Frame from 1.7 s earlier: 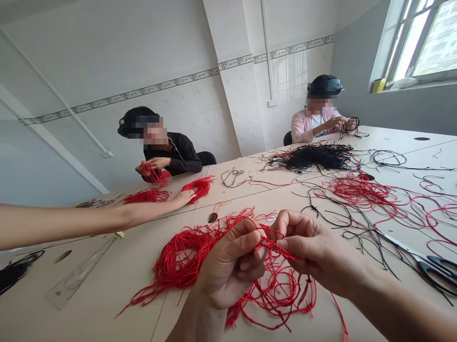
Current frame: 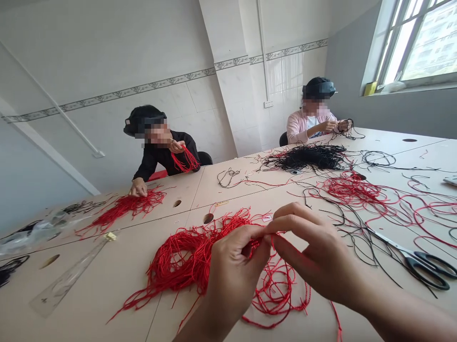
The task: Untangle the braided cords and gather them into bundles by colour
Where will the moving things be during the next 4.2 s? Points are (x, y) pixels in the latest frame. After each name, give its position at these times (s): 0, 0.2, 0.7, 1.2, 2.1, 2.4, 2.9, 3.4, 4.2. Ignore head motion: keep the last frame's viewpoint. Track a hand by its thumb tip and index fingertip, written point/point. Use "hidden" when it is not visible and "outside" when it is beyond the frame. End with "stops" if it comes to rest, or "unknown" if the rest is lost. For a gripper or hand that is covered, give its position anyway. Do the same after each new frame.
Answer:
red braided cord: (270, 239) (278, 245) (265, 243) (266, 239) (268, 241) (267, 239) (274, 238) (278, 247) (277, 248)
left hand: (275, 240)/(278, 237) (271, 234)/(266, 240) (265, 229)/(260, 236) (266, 229)/(260, 233) (267, 226)/(258, 231) (265, 228)/(261, 233) (275, 238)/(275, 243) (267, 236)/(262, 242) (265, 235)/(260, 240)
right hand: (271, 235)/(263, 238) (270, 224)/(272, 230) (259, 243)/(266, 243) (263, 230)/(267, 235) (273, 235)/(270, 246) (268, 238)/(270, 240) (277, 226)/(271, 231) (274, 231)/(272, 242) (266, 238)/(267, 234)

